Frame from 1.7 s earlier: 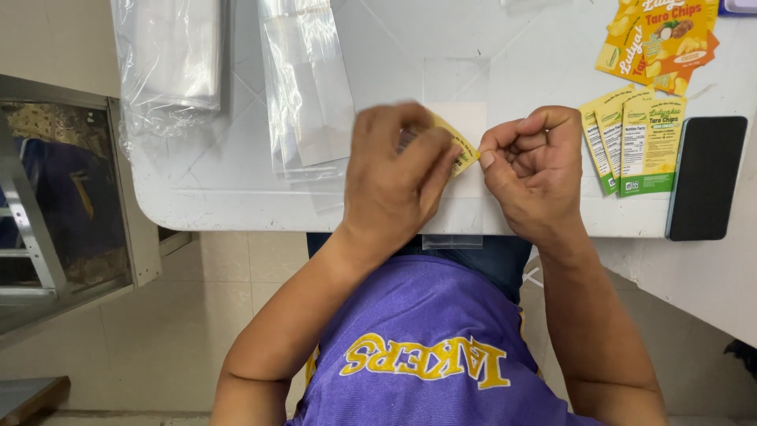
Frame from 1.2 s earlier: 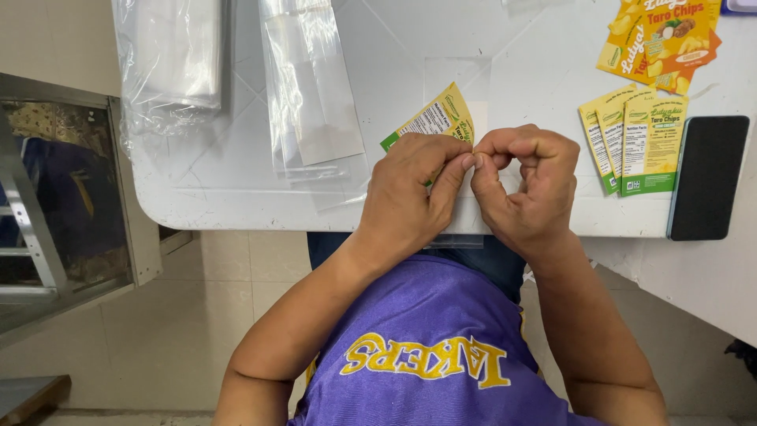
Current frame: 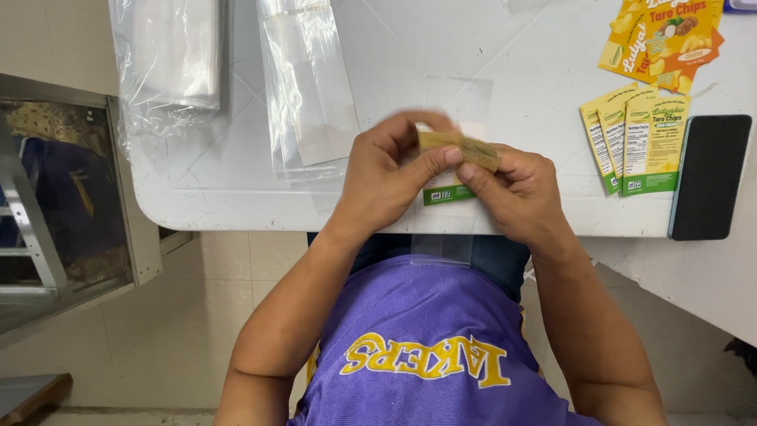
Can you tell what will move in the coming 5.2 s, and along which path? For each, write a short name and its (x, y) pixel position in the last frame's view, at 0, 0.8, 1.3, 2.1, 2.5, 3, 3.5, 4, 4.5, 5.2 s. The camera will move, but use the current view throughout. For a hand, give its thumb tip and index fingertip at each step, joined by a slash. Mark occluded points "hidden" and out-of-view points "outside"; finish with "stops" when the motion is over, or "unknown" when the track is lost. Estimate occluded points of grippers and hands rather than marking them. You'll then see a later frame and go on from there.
yellow and green taro chips label: (455, 168) (447, 85) (468, 82) (461, 110) stops
left hand: (466, 150)/(440, 121) (437, 100)/(420, 104) (445, 101)/(446, 83) (440, 123)/(443, 109) (443, 122)/(447, 100) (443, 124)/(445, 99) (443, 123)/(448, 93) (442, 126)/(446, 93) (442, 124)/(448, 93) (435, 130)/(447, 94)
right hand: (463, 163)/(456, 161) (464, 154)/(482, 126) (502, 86)/(499, 81) (476, 125)/(504, 97) (476, 126)/(505, 96) (478, 127)/(506, 98) (476, 128)/(507, 97) (476, 128)/(507, 95) (477, 128)/(507, 96) (497, 42)/(522, 46)

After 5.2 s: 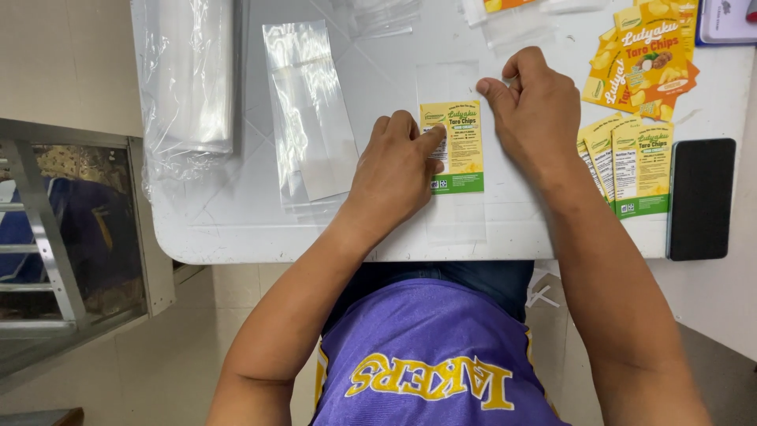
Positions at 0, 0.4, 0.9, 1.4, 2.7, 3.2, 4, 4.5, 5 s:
yellow and green taro chips label: (453, 147) (454, 147) (450, 133) (441, 148) (450, 124) outside hidden hidden hidden
clear plastic bag: (452, 153) (452, 153) (452, 153) (440, 156) (451, 130) outside hidden hidden hidden
clear plastic bag: (316, 128) (316, 128) (316, 128) (316, 128) (316, 128) (316, 128) (354, 185) (482, 164) (477, 163)
white backing paper: hidden hidden (447, 163) (470, 276) hidden hidden hidden hidden hidden
left hand: (431, 163)/(441, 130) (408, 148)/(420, 98) (423, 176)/(415, 97) (444, 302)/(459, 285) (376, 180)/(394, 161) outside (361, 267)/(372, 248) (468, 246)/(476, 230) (481, 247)/(475, 229)
right hand: (484, 82)/(508, 85) (461, 114)/(460, 109) (461, 116)/(460, 109) (420, 167)/(465, 118) (531, 97)/(521, 85) (513, 107)/(510, 92) (501, 116)/(504, 102) (629, 168)/(636, 151) (620, 173)/(683, 132)

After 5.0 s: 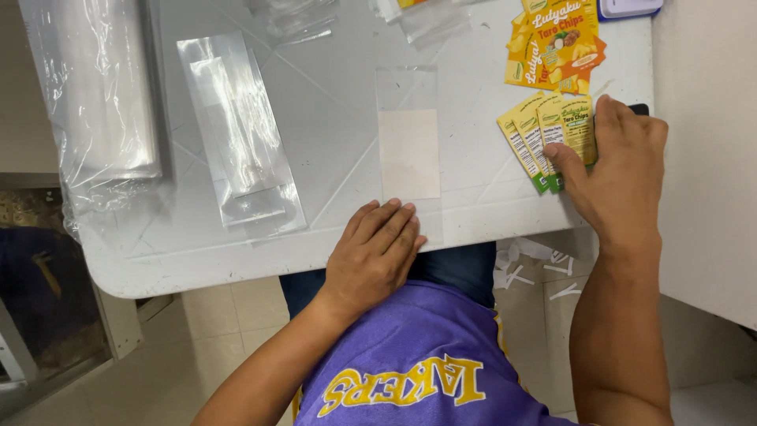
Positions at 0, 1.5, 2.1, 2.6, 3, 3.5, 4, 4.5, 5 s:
clear plastic bag: (409, 154) (391, 151) stops
yellow and green taro chips label: (569, 136) (385, 204) (380, 200) (380, 196) (386, 194) (383, 188) stops
left hand: (426, 236)/(418, 219) (416, 201)/(391, 201) (415, 200)/(384, 201) (419, 198)/(386, 197) (423, 192)/(387, 197) (421, 184)/(385, 190) stops
right hand: (548, 147)/(597, 101) (436, 203)/(445, 178) (432, 202)/(449, 178) (431, 200)/(450, 182) (433, 195)/(451, 178) (433, 187)/(455, 167) (439, 187)/(471, 159) (435, 190)/(464, 163) (432, 191)/(460, 165)

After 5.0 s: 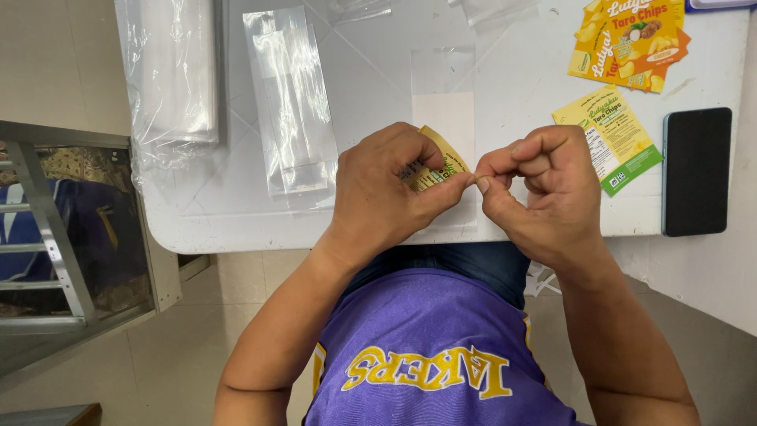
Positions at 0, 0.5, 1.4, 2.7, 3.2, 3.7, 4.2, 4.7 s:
yellow and green taro chips label: (435, 166) (457, 127) (456, 128) (449, 134) (453, 132) (443, 134) (458, 132) (459, 133)
left hand: (469, 176)/(436, 171) (468, 169)/(466, 159) (462, 167)/(462, 179) (470, 181)/(468, 188) (470, 179)/(468, 183) (470, 178)/(467, 182) (463, 176)/(464, 183) (460, 179)/(459, 183)
right hand: (480, 181)/(514, 156) (499, 160)/(552, 138) (478, 162)/(507, 169) (491, 183)/(541, 168) (490, 181)/(537, 166) (487, 178)/(538, 164) (484, 177)/(537, 167) (478, 178)/(520, 171)

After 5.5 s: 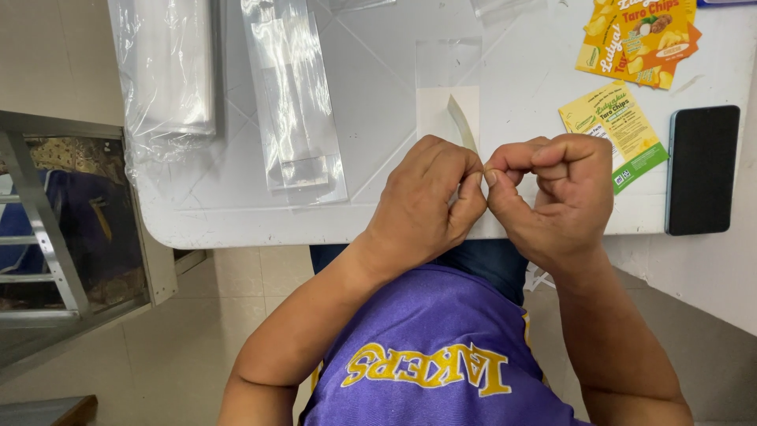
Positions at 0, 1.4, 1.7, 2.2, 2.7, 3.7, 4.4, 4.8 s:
yellow and green taro chips label: (462, 128) (463, 172) (461, 147) (462, 142) (448, 133) stops
left hand: (475, 173)/(470, 181) (456, 175)/(428, 141) (442, 144)/(417, 100) (446, 138)/(400, 100) (428, 141)/(423, 126) (444, 151)/(430, 115) stops
right hand: (491, 177)/(545, 166) (479, 177)/(464, 191) (490, 159)/(478, 171) (475, 152)/(481, 160) (472, 142)/(492, 146) stops

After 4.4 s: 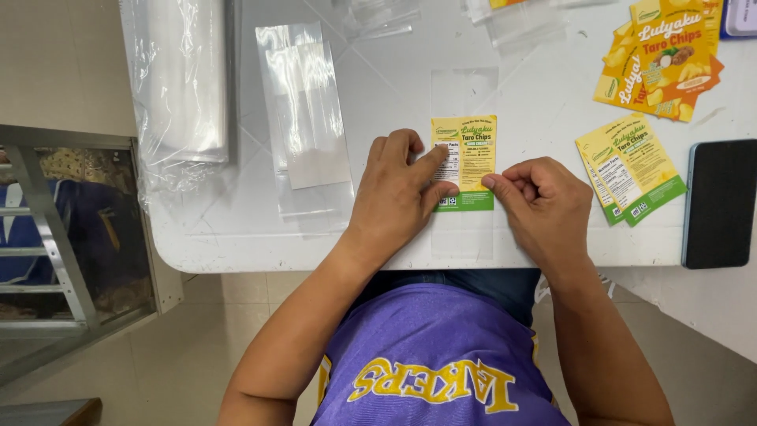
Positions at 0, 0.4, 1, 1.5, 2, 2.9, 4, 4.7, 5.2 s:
clear plastic bag: (464, 164) (464, 164) (464, 164) (464, 164) (464, 164) (464, 164) (463, 169) (458, 179) (467, 208)
yellow and green taro chips label: (464, 163) (463, 163) (464, 163) (465, 166) (466, 167) (462, 156) (463, 166) (457, 177) (465, 207)
left hand: (456, 184)/(444, 147) (456, 183)/(444, 148) (457, 185)/(444, 150) (453, 186)/(445, 151) (424, 220)/(439, 129) (454, 229)/(416, 192) (516, 265)/(523, 250) (475, 271)/(470, 226) (479, 276)/(481, 251)
right hand: (488, 173)/(506, 180) (488, 173)/(505, 182) (483, 163)/(508, 162) (476, 125)/(477, 120) (471, 131)/(466, 121) (471, 134)/(466, 122) (456, 170)/(465, 121) (465, 187)/(471, 129) (501, 184)/(496, 160)

